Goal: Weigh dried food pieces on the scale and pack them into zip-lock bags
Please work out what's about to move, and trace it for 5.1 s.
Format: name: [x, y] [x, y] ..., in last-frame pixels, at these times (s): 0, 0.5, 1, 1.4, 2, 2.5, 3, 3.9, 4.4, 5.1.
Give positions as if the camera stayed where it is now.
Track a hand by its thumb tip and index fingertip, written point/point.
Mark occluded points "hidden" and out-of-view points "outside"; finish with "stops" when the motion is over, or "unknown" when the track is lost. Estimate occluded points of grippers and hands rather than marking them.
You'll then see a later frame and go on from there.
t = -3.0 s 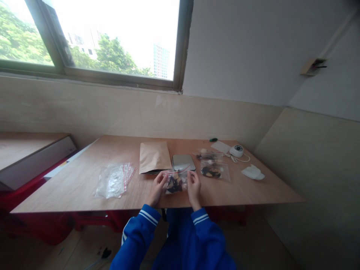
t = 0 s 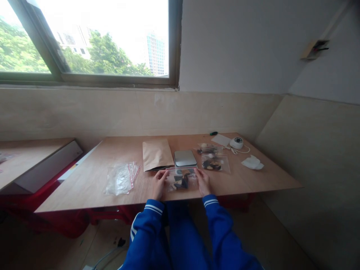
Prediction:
left hand: [168, 172]/[169, 173] [169, 172]/[169, 172] [171, 172]/[170, 173] [170, 173]/[168, 174] [171, 172]/[170, 174] [171, 173]/[170, 175] [179, 170]/[178, 171] [177, 169]/[177, 171] [181, 173]/[179, 173] [176, 173]/[175, 173]
right hand: [195, 170]/[194, 169] [193, 171]/[192, 169] [192, 171]/[190, 171] [193, 171]/[191, 172] [190, 173]/[188, 173] [191, 173]/[190, 174] [190, 171]/[188, 164] [181, 170]/[180, 170] [183, 170]/[182, 177] [180, 170]/[179, 174]

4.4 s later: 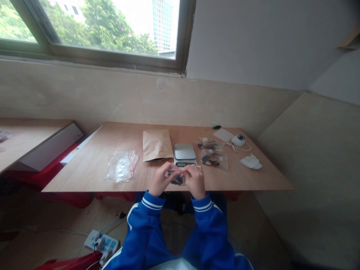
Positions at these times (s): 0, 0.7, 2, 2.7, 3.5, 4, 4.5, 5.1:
filled clear zip-lock bag: [178, 177] [174, 178] [163, 177] [164, 176] [165, 180] stops
left hand: [180, 172]/[178, 170] [175, 170]/[173, 170] [163, 167]/[162, 170] [158, 169]/[159, 169] [159, 167]/[160, 168] [165, 169]/[165, 170] stops
right hand: [182, 168]/[180, 173] [179, 168]/[178, 171] [172, 172]/[172, 169] [185, 169]/[180, 163] [182, 172]/[180, 179] [174, 172]/[175, 174] stops

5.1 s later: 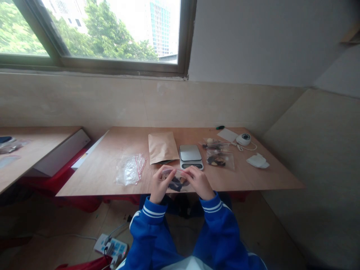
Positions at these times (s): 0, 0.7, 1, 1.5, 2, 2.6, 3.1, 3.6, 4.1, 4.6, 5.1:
filled clear zip-lock bag: [177, 181] [176, 180] [175, 181] [216, 171] [222, 163] [224, 166] stops
brown kraft paper pouch: [163, 148] [163, 148] [163, 148] [163, 148] [164, 147] [168, 149] [169, 157] [168, 155] [168, 152] stops
handful of dried food pieces: hidden hidden hidden hidden hidden hidden hidden hidden [178, 162] [198, 149] [193, 153]
left hand: [175, 171]/[175, 172] [162, 166]/[168, 173] [159, 165]/[167, 171] [173, 169]/[179, 171] [159, 164]/[159, 155] [163, 151]/[164, 150] [168, 167]/[171, 164] [168, 161]/[169, 159] [167, 155]/[168, 154] [161, 150]/[160, 150] [162, 154]/[162, 154]
right hand: [183, 173]/[183, 176] [191, 171]/[189, 175] [190, 171]/[190, 174] [232, 158]/[228, 162] [220, 168]/[226, 162] [169, 167]/[164, 163] unknown

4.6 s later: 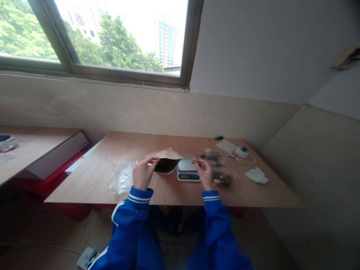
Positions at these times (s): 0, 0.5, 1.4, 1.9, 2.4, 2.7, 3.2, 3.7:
handful of dried food pieces: [195, 161] [190, 164] [190, 169] stops
left hand: [158, 159]/[158, 160] [159, 163]/[159, 163] [161, 170]/[162, 168] [163, 171]/[164, 169] [162, 170]/[162, 168] [160, 168]/[160, 167] [152, 164]/[152, 163] [152, 165]/[152, 165]
right hand: [196, 163]/[196, 161] [188, 165]/[190, 160] [156, 165]/[152, 166] unknown

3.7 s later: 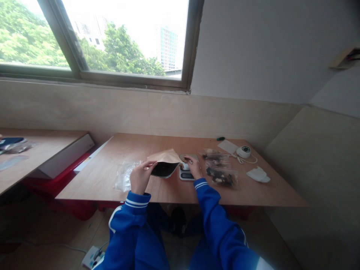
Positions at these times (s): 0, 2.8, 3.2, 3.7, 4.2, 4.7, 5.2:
handful of dried food pieces: hidden hidden hidden hidden [167, 175] [192, 164] [196, 164]
left hand: [156, 163]/[156, 163] [165, 169]/[164, 168] [164, 169]/[163, 167] [164, 169]/[164, 168] [162, 169]/[162, 167] [158, 168]/[158, 167] [157, 170]/[157, 168]

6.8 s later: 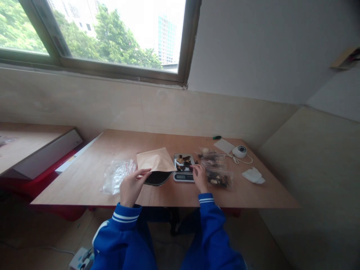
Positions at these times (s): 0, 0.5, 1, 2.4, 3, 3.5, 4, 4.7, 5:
dark dried food piece: hidden hidden hidden hidden [169, 184] [188, 159] [186, 157] hidden hidden
left hand: [150, 172]/[149, 171] [150, 173]/[149, 171] [150, 173]/[149, 172] [152, 178]/[152, 175] [149, 174]/[149, 172] [149, 174]/[148, 172] [147, 175]/[146, 173] [151, 172]/[151, 171] [154, 179]/[154, 178]
right hand: [196, 169]/[191, 166] [199, 167]/[196, 162] [193, 162]/[194, 159] unknown

